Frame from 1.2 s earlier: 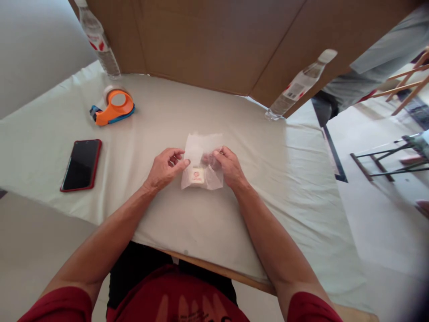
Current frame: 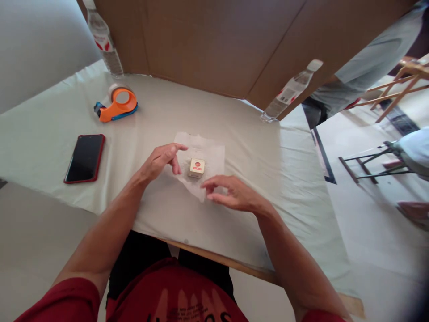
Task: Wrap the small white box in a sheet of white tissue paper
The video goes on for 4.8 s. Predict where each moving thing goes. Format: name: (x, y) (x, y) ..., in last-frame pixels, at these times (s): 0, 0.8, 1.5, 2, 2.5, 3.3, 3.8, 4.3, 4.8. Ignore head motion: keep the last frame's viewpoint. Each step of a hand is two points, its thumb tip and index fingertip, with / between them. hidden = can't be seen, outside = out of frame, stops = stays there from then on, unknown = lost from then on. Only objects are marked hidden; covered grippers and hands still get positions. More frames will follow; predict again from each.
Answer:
small white box with red logo: (197, 167) (249, 167) (254, 175) (254, 175) (254, 175) (254, 175) (254, 175) (254, 175) (254, 168)
left hand: (177, 146)/(188, 151) (196, 189)/(197, 157) (195, 190)/(195, 157) (188, 183)/(187, 154) (192, 188)/(195, 164) unknown
right hand: (208, 196)/(200, 189) (243, 173)/(248, 160) (199, 179)/(199, 164) (202, 188)/(202, 165) (200, 189)/(201, 164) (203, 193)/(203, 163) (203, 193)/(202, 164) (213, 179)/(213, 158) (241, 171)/(246, 158)

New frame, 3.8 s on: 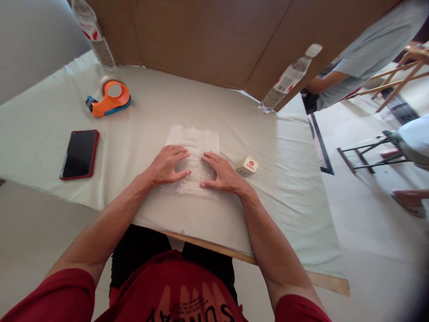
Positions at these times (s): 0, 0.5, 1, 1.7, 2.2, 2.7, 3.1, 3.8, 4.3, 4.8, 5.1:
small white box with red logo: (249, 166) (249, 166) (250, 159) (194, 161) (193, 161) (193, 160) (193, 160) (193, 158) (194, 159) stops
white tissue paper sheet: (192, 161) (192, 161) (192, 161) (192, 161) (192, 161) (192, 161) (192, 161) (192, 147) (194, 146) (198, 148) (196, 153)
left hand: (189, 172)/(191, 156) (191, 186)/(195, 164) (190, 176)/(196, 154) (189, 178)/(192, 144) (178, 171)/(190, 145) (187, 168)/(193, 148) (186, 168)/(193, 150) (188, 170)/(187, 156) (189, 156)/(185, 160) stops
right hand: (199, 186)/(198, 157) (208, 171)/(208, 151) (236, 163)/(242, 150) (193, 172)/(190, 150) (192, 169)/(192, 151) (192, 169)/(194, 149) (199, 194)/(196, 182) (204, 160)/(204, 162) (200, 158)/(203, 161) (200, 158)/(203, 163) (209, 155)/(208, 154)

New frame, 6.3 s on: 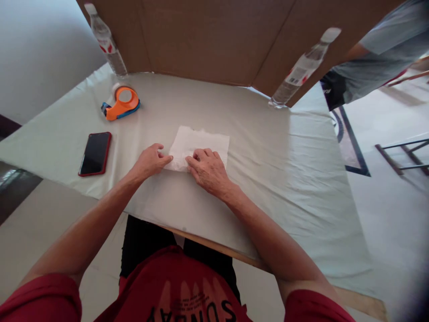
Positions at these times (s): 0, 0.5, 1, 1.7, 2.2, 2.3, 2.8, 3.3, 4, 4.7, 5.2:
white tissue paper sheet: (198, 149) (198, 150) (200, 147) (207, 150) (208, 155) (209, 155) (208, 155) (208, 156) (208, 153) (201, 148) (199, 148)
left hand: (171, 158)/(164, 149) (179, 160)/(174, 160) (183, 164)/(180, 161) (187, 161)/(194, 157) (192, 163)/(198, 160) (193, 162)/(198, 162) (194, 165)/(200, 162) (193, 166)/(202, 161) (194, 167)/(201, 161) (194, 165)/(201, 164) (192, 167)/(198, 151)
right hand: (189, 166)/(189, 164) (188, 167)/(188, 164) (188, 166)/(188, 163) (195, 169)/(190, 154) (217, 158)/(213, 150) (227, 160)/(225, 153) (217, 164)/(222, 159) (215, 162)/(222, 163) (214, 161)/(222, 150) (201, 156)/(205, 149) (202, 167)/(202, 151)

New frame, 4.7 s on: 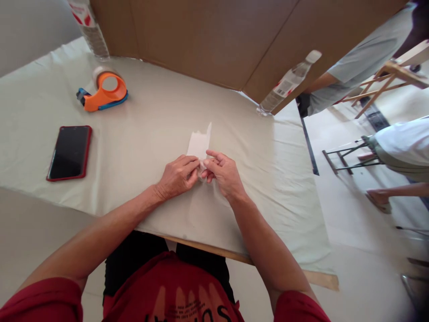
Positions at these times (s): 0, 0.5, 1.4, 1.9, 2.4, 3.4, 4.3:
white tissue paper sheet: (200, 150) (198, 150) (195, 153) (196, 146) (196, 153) (197, 153) (193, 159)
left hand: (194, 169)/(201, 167) (191, 171)/(198, 154) (193, 169)/(198, 157) (196, 166)/(198, 160) (196, 167)/(196, 160) (196, 167)/(200, 160) (194, 164)/(190, 147)
right hand: (203, 160)/(204, 151) (204, 171)/(201, 153) (211, 168)/(209, 150) (200, 170)/(200, 146) (207, 153)/(208, 146) (194, 145)/(194, 143) (193, 156)/(188, 155)

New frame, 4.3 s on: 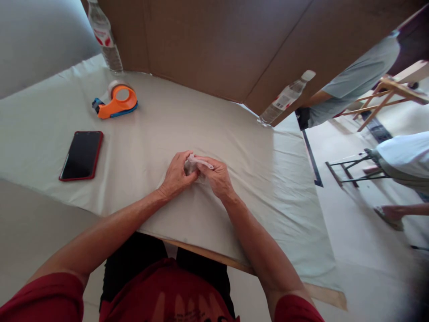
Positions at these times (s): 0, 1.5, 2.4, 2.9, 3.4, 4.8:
white tissue paper sheet: (196, 165) (200, 173) (200, 173) (201, 174) (202, 176) (201, 179)
left hand: (196, 170)/(193, 154) (197, 178)/(199, 169) (198, 178)/(195, 170) (197, 180)/(195, 172) stops
right hand: (196, 162)/(191, 161) (202, 176)/(197, 167) (199, 179)/(207, 157) (198, 183)/(202, 167) (201, 184)/(202, 163) (207, 164)/(207, 173)

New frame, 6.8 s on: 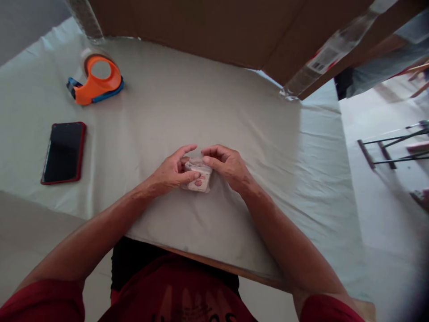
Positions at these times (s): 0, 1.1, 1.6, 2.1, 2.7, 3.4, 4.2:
small white box with red logo: (198, 178) (200, 178) (201, 176) (199, 175) (202, 166) stops
left hand: (201, 174)/(196, 146) (202, 170)/(201, 146) (201, 167)/(200, 147) (197, 163)/(199, 152) (188, 156)/(189, 142) (194, 165)/(195, 145) (176, 150)/(176, 140)
right hand: (202, 158)/(201, 155) (199, 158)/(201, 166) (203, 178)/(199, 170) (199, 181)/(193, 167) (198, 178)/(198, 158) (200, 174)/(197, 155) (219, 147)/(214, 136)

